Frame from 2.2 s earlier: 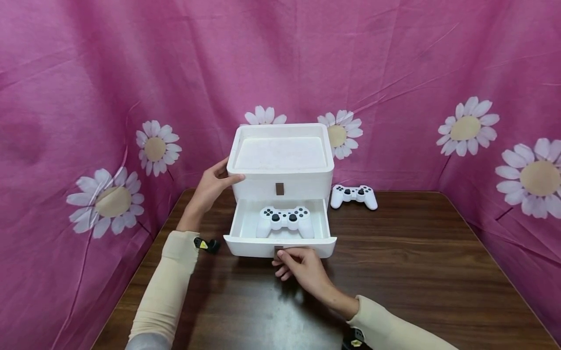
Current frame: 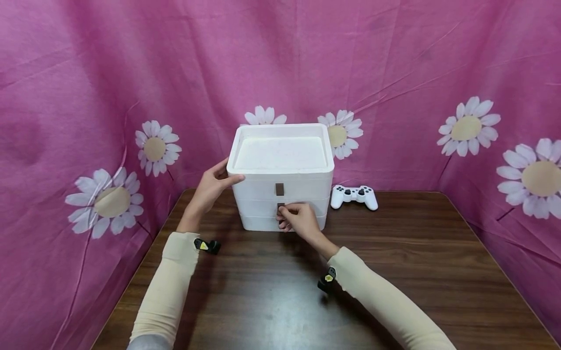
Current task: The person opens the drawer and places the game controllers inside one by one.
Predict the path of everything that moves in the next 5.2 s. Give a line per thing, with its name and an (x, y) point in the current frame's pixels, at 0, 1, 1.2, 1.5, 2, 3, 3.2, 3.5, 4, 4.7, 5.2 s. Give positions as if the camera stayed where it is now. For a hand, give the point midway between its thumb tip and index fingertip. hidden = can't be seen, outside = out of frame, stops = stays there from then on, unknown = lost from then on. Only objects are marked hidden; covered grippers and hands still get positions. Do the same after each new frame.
white plastic drawer with brown tab: (275, 224) (275, 224) (275, 224) (282, 223) (281, 224) (281, 235) (281, 239) (280, 244) stops
right hand: (283, 212) (289, 231) (286, 234) (281, 233) (283, 227) (282, 252) (282, 259) (282, 269) (281, 276) (304, 272) (352, 212)

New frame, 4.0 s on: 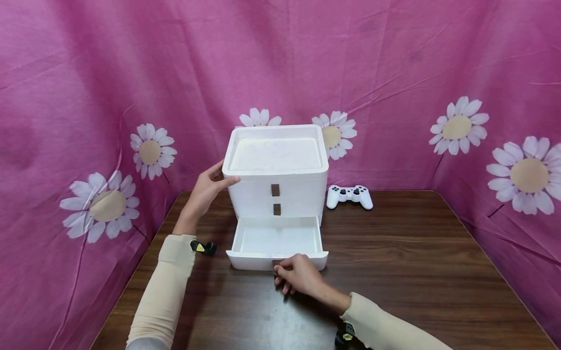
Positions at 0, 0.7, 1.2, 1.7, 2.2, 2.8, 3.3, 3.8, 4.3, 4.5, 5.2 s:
white game controller: (349, 194) (349, 194) (349, 194) (349, 194) (349, 194) (348, 201) (348, 203) (349, 203) (355, 201) stops
right hand: (278, 276) (300, 271) (347, 211) (356, 186) (353, 187) (354, 201) (354, 204) (354, 206) (363, 207) stops

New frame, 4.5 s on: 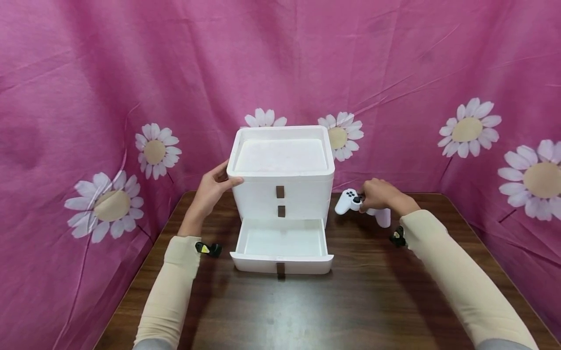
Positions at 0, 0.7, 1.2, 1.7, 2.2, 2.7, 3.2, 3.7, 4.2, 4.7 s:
white game controller: (363, 203) (365, 206) (354, 210) (340, 211) (317, 211) (299, 218) (289, 227) (288, 239) stops
right hand: (371, 209) (373, 212) (361, 215) (347, 216) (323, 218) (300, 222) (289, 232) (286, 225) (292, 240) (289, 239)

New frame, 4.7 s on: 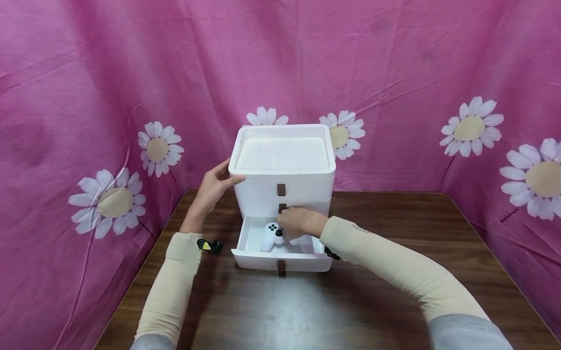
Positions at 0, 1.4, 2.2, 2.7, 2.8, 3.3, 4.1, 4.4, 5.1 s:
white plastic drawer with brown tab: (282, 248) (282, 248) (282, 248) (282, 248) (282, 248) (282, 248) (283, 242) (283, 233) (283, 224)
right hand: (290, 237) (287, 246) (289, 280) (285, 283) (285, 282) (282, 280) (284, 261) (284, 246) (285, 227)

